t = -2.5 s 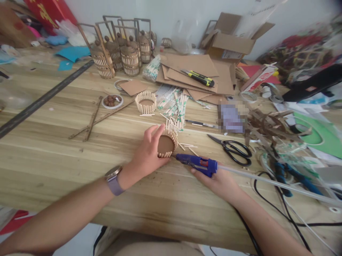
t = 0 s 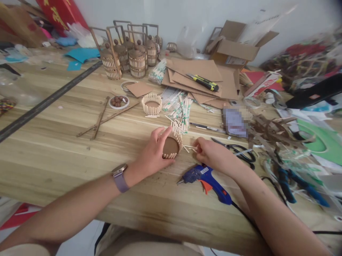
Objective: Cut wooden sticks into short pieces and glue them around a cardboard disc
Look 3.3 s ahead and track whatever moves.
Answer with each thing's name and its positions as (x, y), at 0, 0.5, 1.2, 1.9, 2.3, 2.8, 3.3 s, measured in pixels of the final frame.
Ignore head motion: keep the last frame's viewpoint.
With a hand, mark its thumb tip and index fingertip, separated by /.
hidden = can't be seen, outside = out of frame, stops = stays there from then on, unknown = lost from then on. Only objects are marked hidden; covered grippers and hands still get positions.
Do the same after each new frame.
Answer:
short wooden stick piece: (195, 151) (192, 152) (185, 156) (179, 157) hidden hidden hidden
right hand: (200, 153)/(194, 149) (203, 147)/(189, 148) (192, 152)/(180, 147) (181, 154)/(166, 138) (182, 153)/(168, 143) (184, 152)/(171, 151) (202, 160)/(201, 160)

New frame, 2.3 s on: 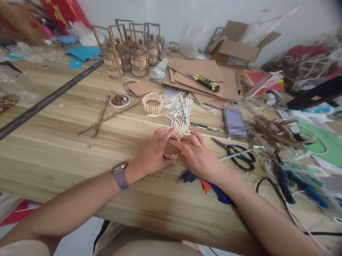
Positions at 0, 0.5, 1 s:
left hand: (177, 161)/(176, 128) (177, 162)/(177, 128) (170, 158)/(171, 123)
right hand: (182, 152)/(168, 142) (184, 151)/(171, 150) (202, 159)/(201, 159)

